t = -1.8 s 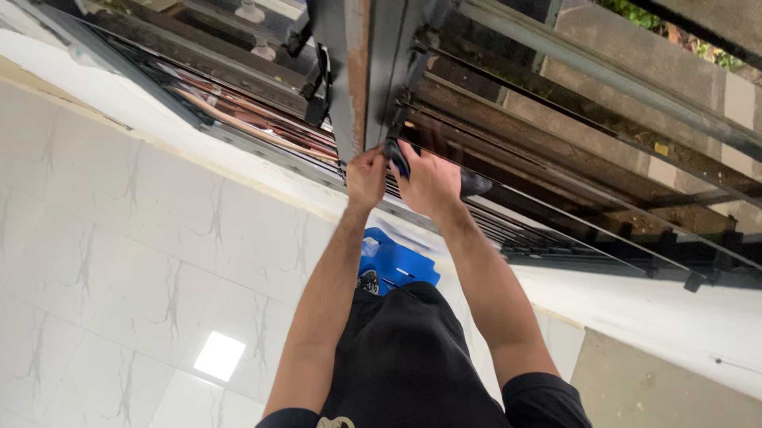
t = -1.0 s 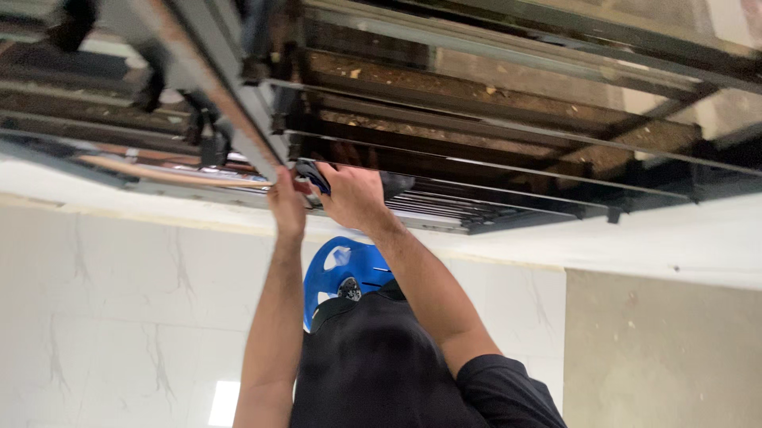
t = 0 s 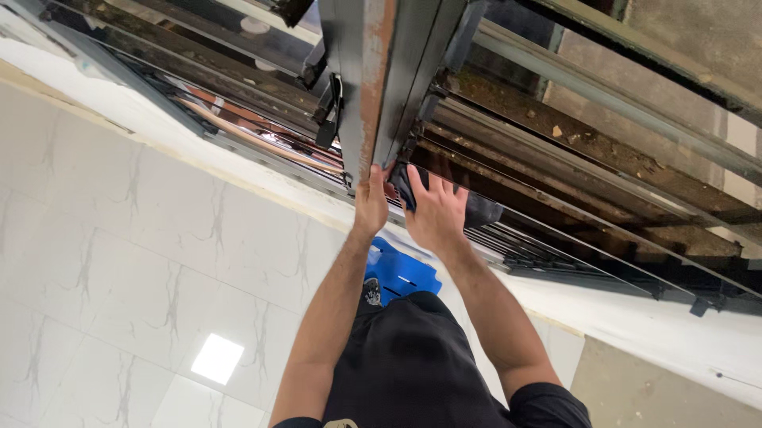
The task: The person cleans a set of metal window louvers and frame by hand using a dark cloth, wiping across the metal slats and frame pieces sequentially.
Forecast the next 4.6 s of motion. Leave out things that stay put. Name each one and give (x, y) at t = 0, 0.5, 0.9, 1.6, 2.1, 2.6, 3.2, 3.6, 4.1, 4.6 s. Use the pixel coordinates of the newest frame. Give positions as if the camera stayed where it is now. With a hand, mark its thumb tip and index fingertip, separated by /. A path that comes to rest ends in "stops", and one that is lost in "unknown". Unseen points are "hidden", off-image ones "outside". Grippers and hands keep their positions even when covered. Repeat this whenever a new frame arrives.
dark cloth with blue trim: (446, 200) (656, 300) (439, 192) (620, 286) (438, 197) (536, 243) (638, 283) (510, 230) (465, 210) (447, 196)
left hand: (373, 167)/(393, 167) (392, 171)/(396, 176) (388, 169)/(390, 171) (382, 166)/(384, 179) (385, 168)/(386, 184) (392, 170)/(392, 178) (391, 168)/(394, 176) (389, 164)/(390, 175) (391, 170)/(393, 181) (385, 166)/(388, 175)
right hand: (403, 198)/(411, 166) (573, 236)/(579, 230) (409, 179)/(412, 174) (538, 221)/(549, 219) (426, 191)/(435, 185) (478, 204)/(485, 203) (566, 227)/(567, 231) (458, 202)/(461, 207) (436, 211)/(441, 186) (412, 194)/(420, 176)

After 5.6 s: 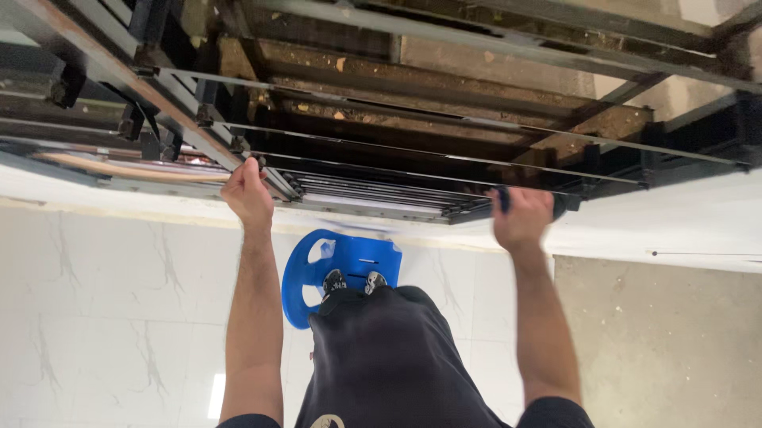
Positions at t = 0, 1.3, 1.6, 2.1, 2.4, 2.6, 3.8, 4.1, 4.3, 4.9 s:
dark cloth with blue trim: (538, 202) (518, 181) (389, 159) (581, 190) (475, 167) (474, 167) (311, 130) (305, 138) (379, 139) (345, 133)
left hand: (250, 160)/(264, 168) (250, 141)/(250, 136) (248, 139)/(247, 133) (257, 141)/(256, 133) (257, 138)/(257, 133) (258, 139)/(259, 134) (262, 136)/(266, 131) (259, 136)/(260, 126) (258, 133)/(258, 123) (259, 130)/(269, 128)
right hand: (482, 190)/(490, 190) (428, 155)/(439, 149) (341, 152)/(354, 137) (508, 146)/(518, 149) (396, 149)/(398, 153) (426, 145)/(433, 138) (261, 141)/(287, 132) (240, 138)/(256, 110) (343, 145)/(361, 136) (285, 133)/(304, 122)

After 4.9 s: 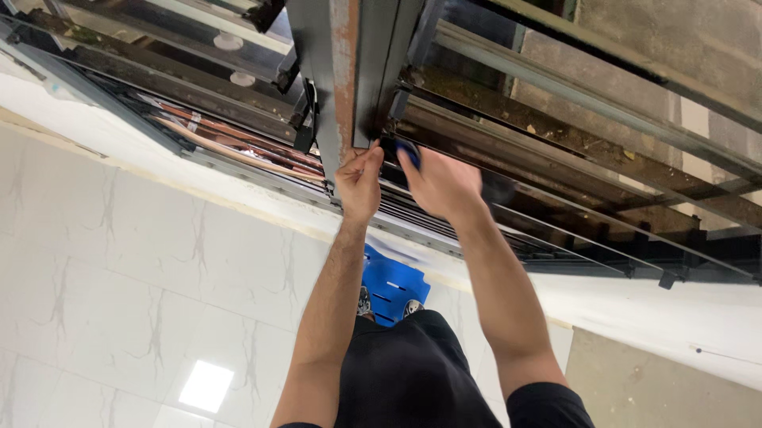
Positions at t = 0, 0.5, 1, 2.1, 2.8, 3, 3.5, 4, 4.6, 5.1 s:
dark cloth with blue trim: (458, 174) (682, 282) (462, 181) (503, 205) (454, 176) (600, 252) (443, 172) (470, 182) (466, 189) (659, 268)
right hand: (408, 161)/(419, 154) (624, 228)/(643, 227) (399, 161)/(410, 143) (436, 168)/(448, 173) (405, 157)/(418, 154) (522, 199)/(535, 213) (412, 168)/(424, 165) (434, 163)/(438, 159) (411, 157)/(421, 153) (572, 207)/(585, 206)

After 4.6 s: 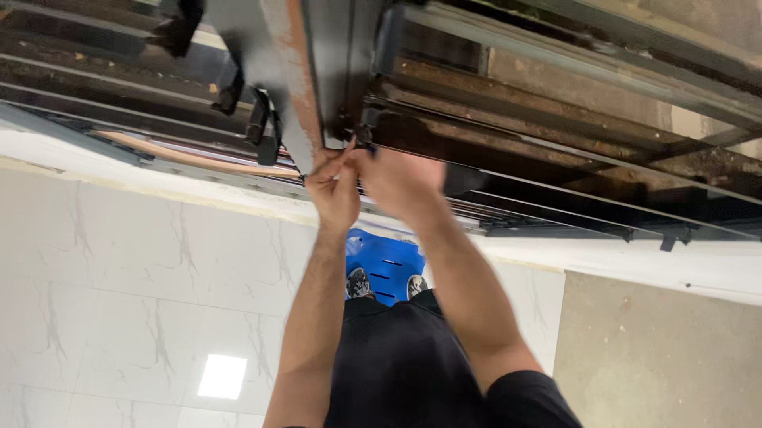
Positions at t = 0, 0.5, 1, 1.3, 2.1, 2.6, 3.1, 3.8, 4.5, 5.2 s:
dark cloth with blue trim: (446, 176) (657, 233) (441, 171) (458, 174) (443, 170) (638, 231) (455, 172) (544, 206) (660, 249) (712, 236)
left hand: (352, 159)/(353, 146) (356, 158)/(356, 146) (354, 155)/(356, 146) (354, 157)/(355, 150) (351, 154)/(354, 146) (350, 153)/(353, 147) (351, 154)/(354, 145) (354, 155)/(354, 143) (356, 160)/(357, 149) (350, 167)/(355, 164)
right hand: (382, 151)/(393, 143) (561, 179)/(574, 174) (367, 154)/(381, 126) (401, 150)/(415, 133) (361, 150)/(377, 133) (540, 173)/(558, 182) (372, 138)/(395, 147) (457, 159)/(453, 136) (566, 183)/(578, 170) (604, 183)/(621, 168)

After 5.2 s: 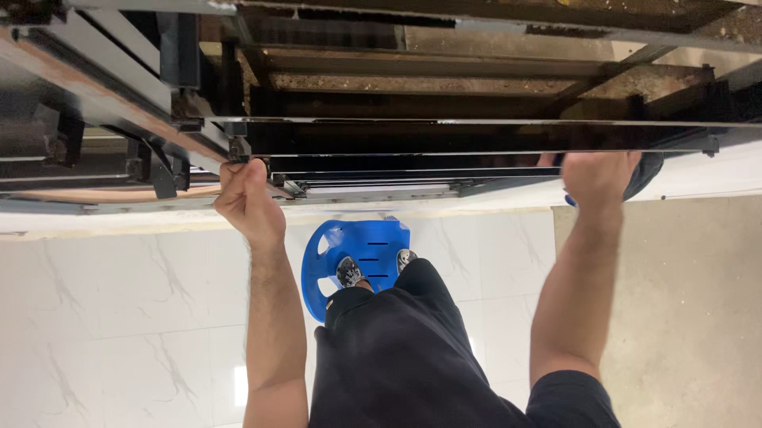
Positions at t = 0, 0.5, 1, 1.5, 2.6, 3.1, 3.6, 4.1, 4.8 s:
dark cloth with blue trim: (625, 176) (326, 168) (595, 185) (421, 167) (548, 224) (376, 133) (559, 161) (366, 128) (592, 153)
left hand: (258, 165)/(263, 161) (228, 159)/(244, 166) (212, 154)/(227, 177) (191, 165)/(217, 145) (177, 140)/(187, 135) (190, 108)/(200, 104) (210, 121)/(206, 107) (198, 125)/(197, 115) (180, 114)/(205, 138)
right hand: (520, 138)/(537, 120) (285, 184)/(286, 150) (523, 156)/(526, 166) (360, 184)/(359, 154) (590, 258)/(561, 214) (291, 164)/(286, 106) (484, 113)/(505, 101) (287, 123)/(320, 123) (525, 117)/(516, 135)

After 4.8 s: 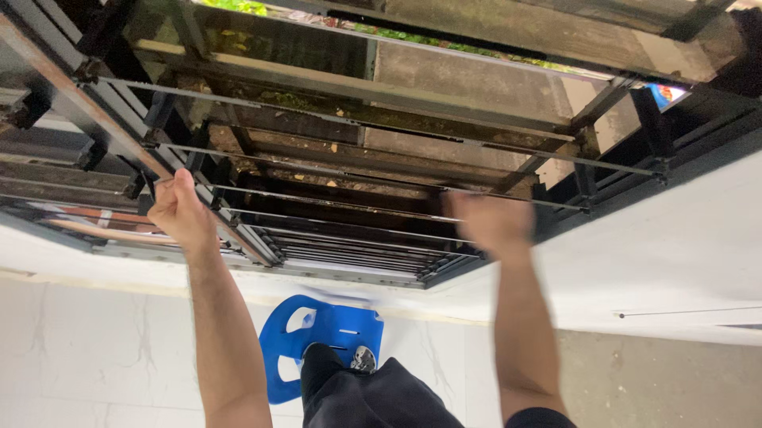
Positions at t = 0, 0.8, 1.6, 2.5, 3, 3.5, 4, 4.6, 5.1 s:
dark cloth with blue trim: (512, 218) (445, 209) (392, 194) (487, 218) (242, 187) (314, 196) (288, 192) (467, 222) (218, 188)
left hand: (182, 174)/(199, 194) (181, 180)/(196, 190) (190, 178)/(200, 177) (189, 185)/(198, 178) (191, 188)/(202, 181) (193, 187)/(201, 180) (189, 190)/(196, 181) (204, 191)/(204, 187) (198, 190)/(200, 180)
right hand: (450, 187)/(454, 203) (378, 206)/(390, 196) (336, 205)/(333, 170) (410, 197)/(424, 195) (202, 213)/(194, 166) (266, 192)/(289, 188) (219, 187)/(230, 179) (392, 200)/(410, 193) (152, 182)/(174, 160)

